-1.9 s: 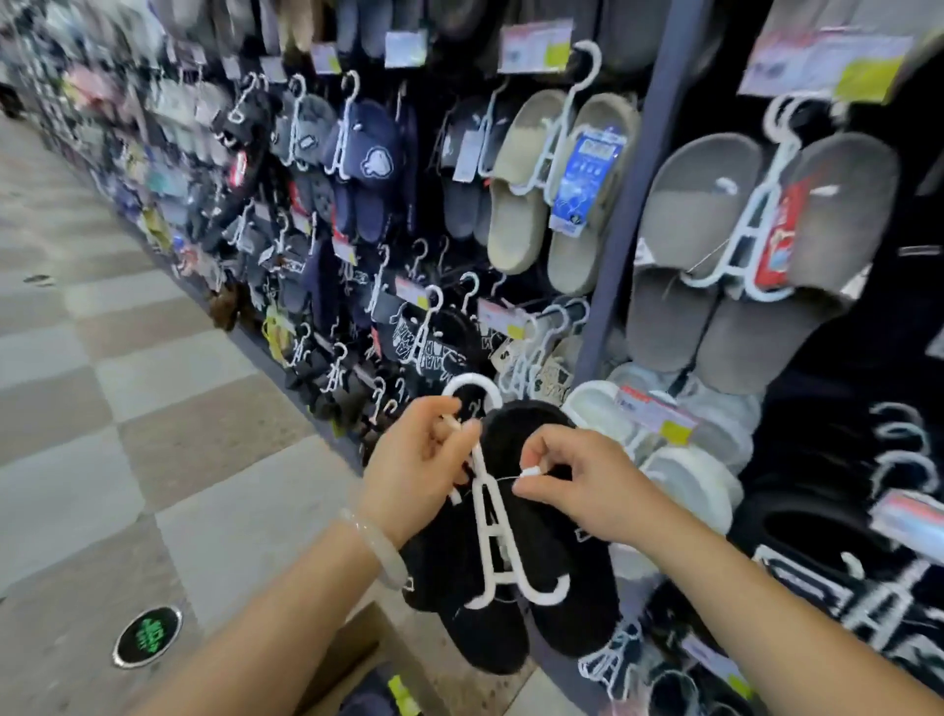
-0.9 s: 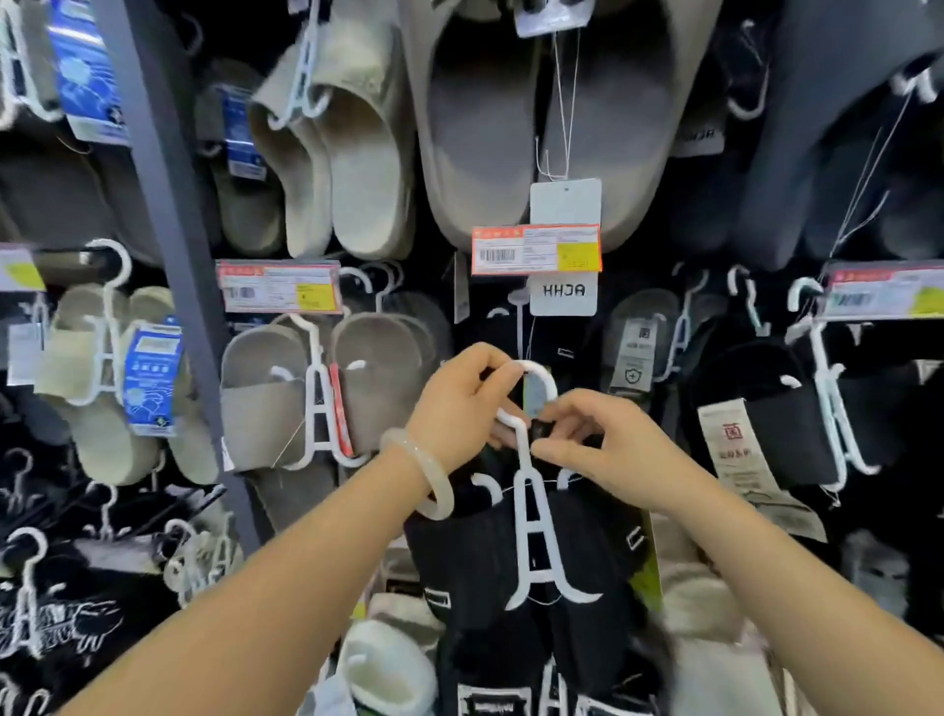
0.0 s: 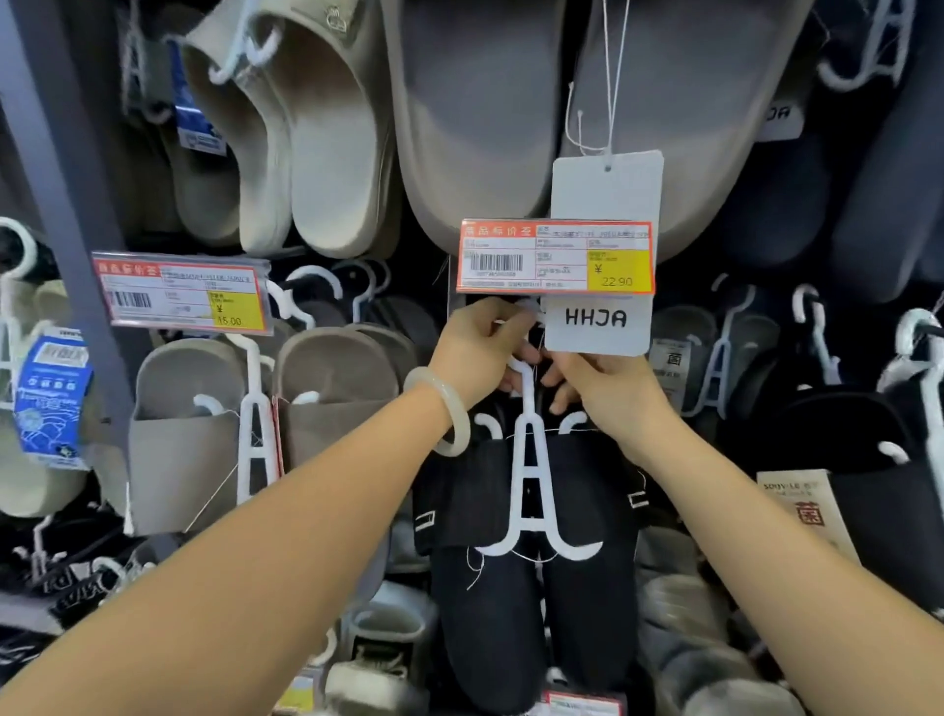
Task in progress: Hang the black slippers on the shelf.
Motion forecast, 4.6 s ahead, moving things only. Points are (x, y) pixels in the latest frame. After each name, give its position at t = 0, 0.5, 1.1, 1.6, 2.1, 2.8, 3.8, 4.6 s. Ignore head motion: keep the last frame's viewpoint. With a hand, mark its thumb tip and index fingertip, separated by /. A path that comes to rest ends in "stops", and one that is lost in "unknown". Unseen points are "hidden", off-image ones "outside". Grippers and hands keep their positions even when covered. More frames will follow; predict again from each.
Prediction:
black slippers on white hanger: (531, 546) (525, 495) (521, 430) (525, 411) (509, 423) hidden hidden hidden
left hand: (526, 312)/(536, 322) (518, 268)/(544, 260) (529, 379)/(485, 317) (517, 489)/(505, 431) (473, 635)/(458, 527) outside outside outside
right hand: (555, 342)/(548, 355) (566, 299)/(550, 286) (547, 332)/(546, 312) (534, 475)/(536, 396) (440, 595)/(453, 525) outside outside outside

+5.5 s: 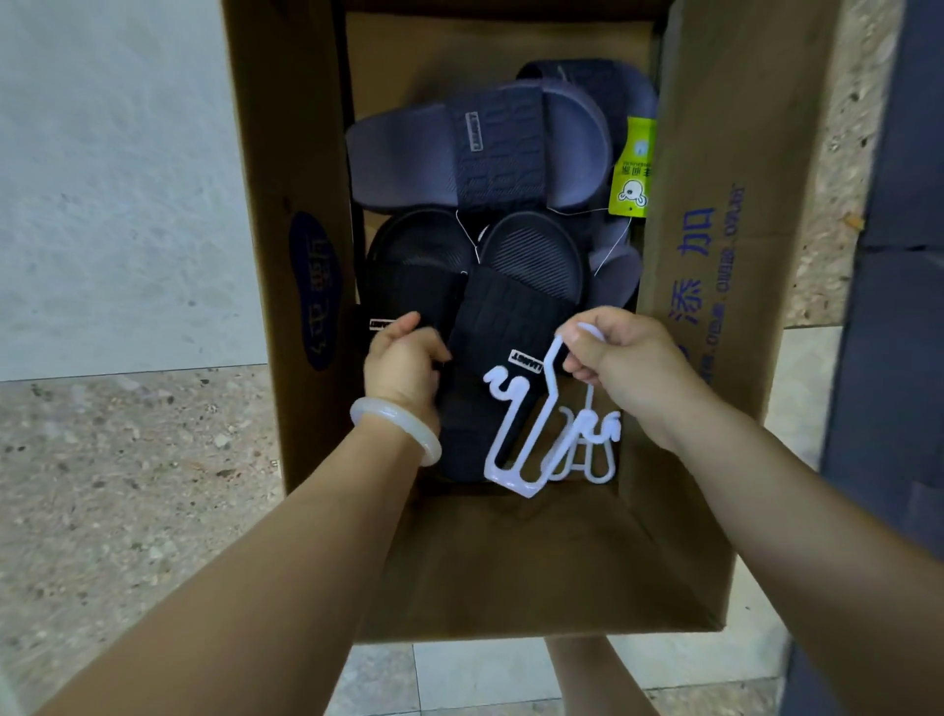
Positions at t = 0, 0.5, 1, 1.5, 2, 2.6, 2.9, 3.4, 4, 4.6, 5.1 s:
pair of black slippers: (465, 332) (459, 331) (451, 320) (439, 319) (447, 314) (506, 326) (581, 323) hidden hidden hidden hidden
white single-stem plastic hanger: (546, 421) (491, 396) (436, 378) (441, 342) (449, 306) (501, 306) (568, 301) hidden hidden hidden hidden
left hand: (442, 354)/(428, 314) (418, 350)/(416, 321) (386, 342)/(395, 330) (399, 356)/(385, 341) (432, 387)/(416, 368) (470, 277)/(483, 255) (540, 248)/(534, 261) unknown
right hand: (563, 321)/(552, 328) (491, 320)/(481, 327) (427, 283)/(438, 284) (451, 259)/(464, 259) (464, 205)/(481, 214) (514, 210)/(518, 232) (585, 189)/(604, 201) unknown

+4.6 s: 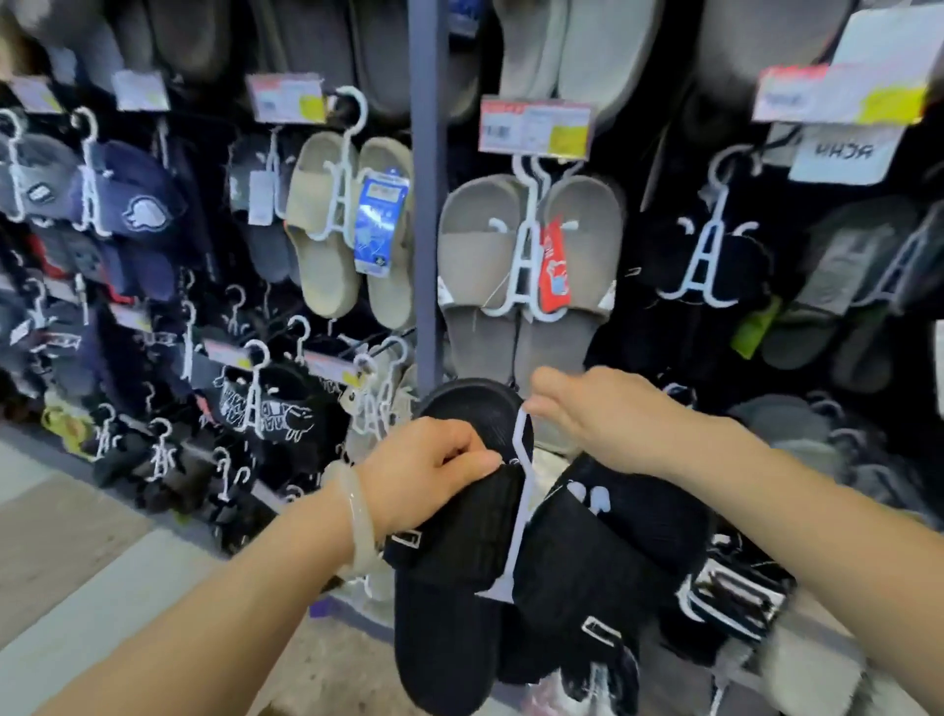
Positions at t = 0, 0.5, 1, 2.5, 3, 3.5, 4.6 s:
pair of black slippers: (531, 546) (754, 432) (790, 309) (754, 268) (752, 246) (760, 257) (756, 274)
white single-stem plastic hanger: (522, 509) (746, 404) (781, 273) hidden (753, 218) (757, 219) (752, 228)
left hand: (498, 449)/(480, 468) (738, 340)/(714, 360) (772, 204)/(745, 226) (733, 195)/(714, 218) (721, 170)/(711, 190) (722, 190)/(708, 211) (730, 190)/(716, 208)
right hand: (529, 399)/(553, 408) (770, 312)/(790, 328) (828, 197)/(818, 180) unknown

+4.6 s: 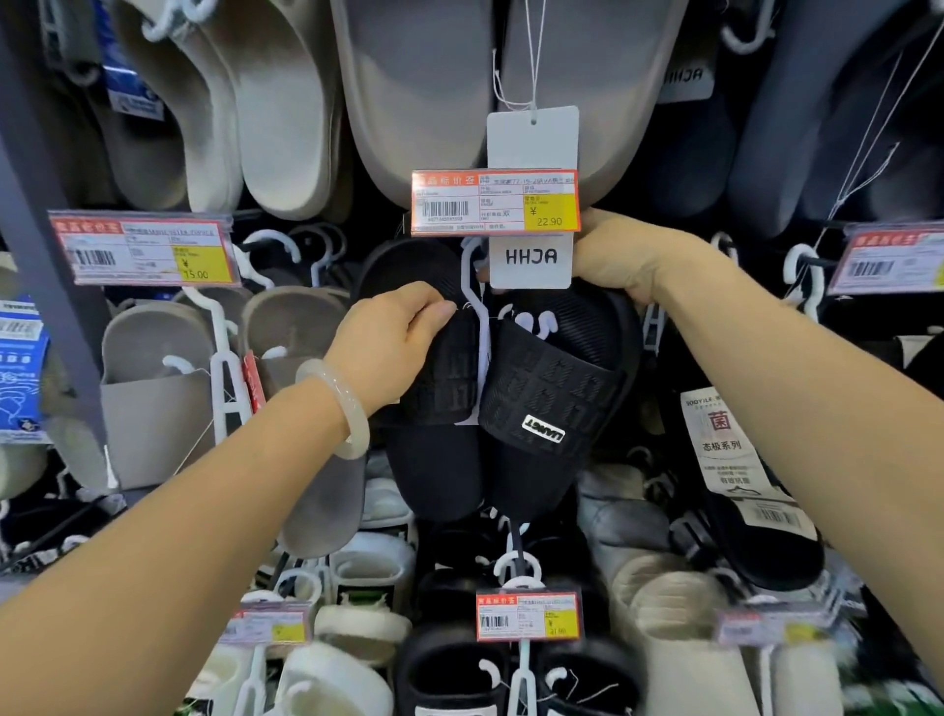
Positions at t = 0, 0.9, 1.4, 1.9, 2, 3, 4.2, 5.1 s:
pair of black slippers: (499, 384) (502, 382) (496, 376) (514, 382) (503, 376) (494, 372) (506, 381) (486, 366)
white single-stem plastic hanger: (482, 332) (483, 329) (483, 329) (494, 338) (487, 334) (483, 326) (498, 334) (478, 306)
left hand: (447, 295)/(445, 310) (448, 296)/(449, 311) (452, 301)/(450, 314) (490, 350)/(456, 315) (483, 344)/(450, 310) (471, 412)/(446, 290) (472, 453)/(380, 374) (432, 423)/(377, 397)
right hand: (508, 277)/(501, 253) (551, 194)/(543, 246) (533, 325)/(551, 252) (577, 303)/(555, 253) (568, 303)/(547, 254) (582, 324)/(584, 305) (588, 250)/(598, 285) (586, 326)/(623, 303)

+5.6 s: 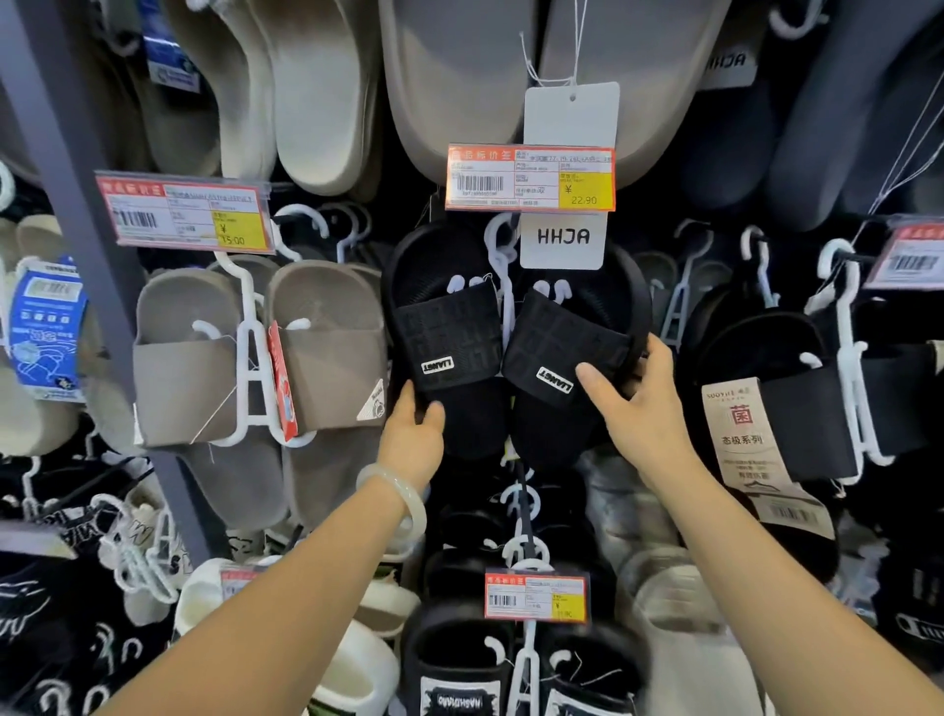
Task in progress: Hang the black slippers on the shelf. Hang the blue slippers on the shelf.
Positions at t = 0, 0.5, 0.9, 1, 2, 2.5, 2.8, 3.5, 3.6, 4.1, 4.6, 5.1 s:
left hand: (440, 403)/(423, 376) (485, 425)/(438, 404) (491, 440)/(439, 389) (489, 456)/(439, 396) outside outside outside outside outside outside outside outside
right hand: (578, 364)/(626, 323) (569, 379)/(638, 327) (566, 394)/(649, 331) (550, 423)/(627, 350) outside outside outside outside outside outside outside outside

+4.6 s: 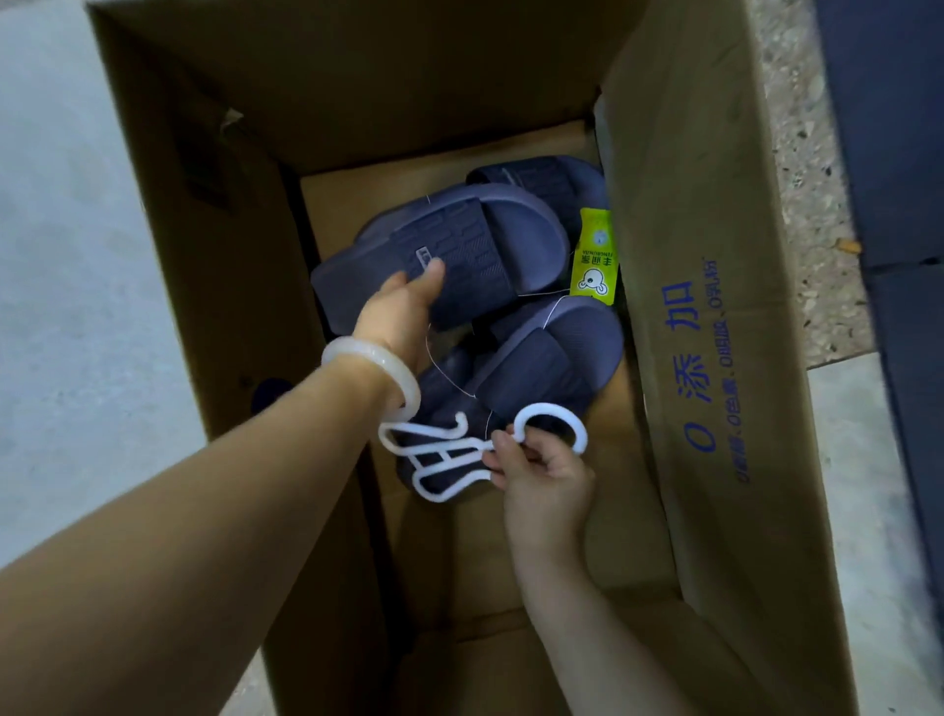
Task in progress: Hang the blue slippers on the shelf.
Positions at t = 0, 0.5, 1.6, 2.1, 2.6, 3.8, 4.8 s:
pair of blue slippers: (479, 317) (483, 347) (485, 350) (474, 355) (494, 371) (488, 351) (596, 406)
white A-shaped plastic hanger: (472, 447) (464, 402) (485, 338) (484, 353) (495, 374) (509, 360) (737, 533)
left hand: (437, 266)/(424, 267) (451, 332)/(441, 369) (381, 317)/(410, 329) (377, 301)/(393, 314) (396, 325)/(407, 334) (407, 325)/(428, 330) (465, 419)/(362, 309)
right hand: (495, 432)/(496, 427) (472, 367)/(475, 376) (540, 421)/(588, 397) (577, 348)/(575, 374) (555, 468)/(598, 389) (615, 342)/(613, 352) unknown

